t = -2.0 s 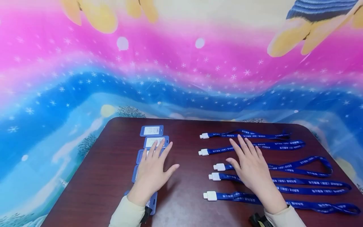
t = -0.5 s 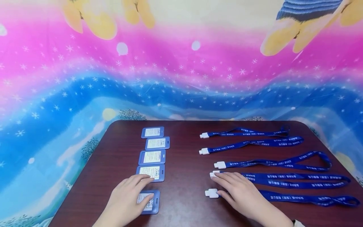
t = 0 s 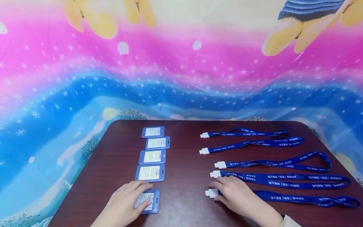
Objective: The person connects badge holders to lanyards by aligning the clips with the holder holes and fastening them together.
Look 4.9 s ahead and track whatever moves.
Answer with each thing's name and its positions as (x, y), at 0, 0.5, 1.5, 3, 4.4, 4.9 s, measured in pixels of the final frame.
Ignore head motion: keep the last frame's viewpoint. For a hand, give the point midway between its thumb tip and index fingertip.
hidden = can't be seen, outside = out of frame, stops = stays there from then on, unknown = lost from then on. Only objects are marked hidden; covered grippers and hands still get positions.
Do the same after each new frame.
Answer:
blue lanyard with white clip: (284, 198) (283, 198) (261, 196) (234, 197) stops
left hand: (153, 196) (150, 206) (152, 202) (153, 202) (154, 202) (153, 196)
right hand: (213, 193) (214, 194) (194, 196) (169, 195) (167, 196) (169, 200)

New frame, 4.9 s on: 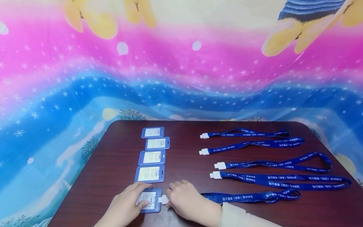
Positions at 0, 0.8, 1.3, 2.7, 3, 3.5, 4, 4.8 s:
blue lanyard with white clip: (282, 182) (282, 182) (282, 182) (282, 182) (282, 182) (282, 182) (272, 183) (258, 180)
left hand: (152, 197) (151, 194) (151, 195) (156, 175) stops
right hand: (168, 201) (193, 186) (209, 178) (217, 177) (217, 177) (218, 177) (209, 176) (183, 170)

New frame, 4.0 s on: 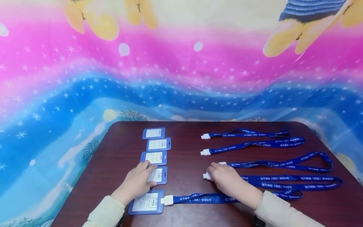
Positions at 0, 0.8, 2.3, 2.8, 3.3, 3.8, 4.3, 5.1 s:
blue lanyard with white clip: (275, 183) (260, 180) (243, 176) (241, 176) (241, 176) (241, 176) (240, 177) (231, 180)
right hand: (211, 176) (185, 171) (172, 174) (173, 174) (172, 175) (171, 175) (176, 178) (209, 166)

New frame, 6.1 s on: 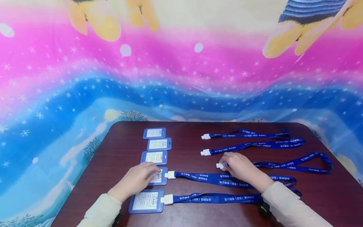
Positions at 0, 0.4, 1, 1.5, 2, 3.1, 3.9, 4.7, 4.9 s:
blue lanyard with white clip: (278, 165) (278, 166) (277, 166) (277, 165) (270, 164) (243, 160) (230, 159) (227, 157) (227, 157)
left hand: (160, 174) (159, 161) stops
right hand: (223, 168) (223, 168) (224, 167) (223, 168) (215, 165) (183, 157) (174, 155) (172, 157) (171, 157)

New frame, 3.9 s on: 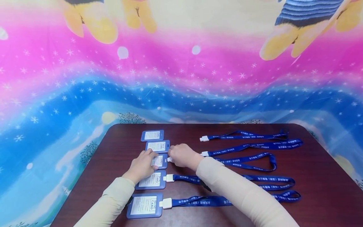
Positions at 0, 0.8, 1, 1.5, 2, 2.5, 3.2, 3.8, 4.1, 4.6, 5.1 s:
blue lanyard with white clip: (229, 162) (225, 159) (225, 158) (226, 157) (225, 157) (226, 158) (240, 156) stops
right hand: (172, 157) (170, 160) (170, 159) (171, 157) (171, 158) (170, 159) (176, 157) (194, 153) (203, 153) (205, 155) (206, 154)

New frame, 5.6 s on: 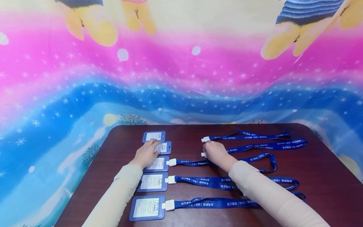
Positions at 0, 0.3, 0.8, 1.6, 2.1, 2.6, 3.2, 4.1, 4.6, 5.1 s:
blue lanyard with white clip: (255, 146) (255, 146) (255, 146) (252, 147) (242, 146) (231, 145) (225, 145) stops
right hand: (207, 154) (208, 154) (207, 154) (203, 152) (192, 146) (182, 143) (176, 147) stops

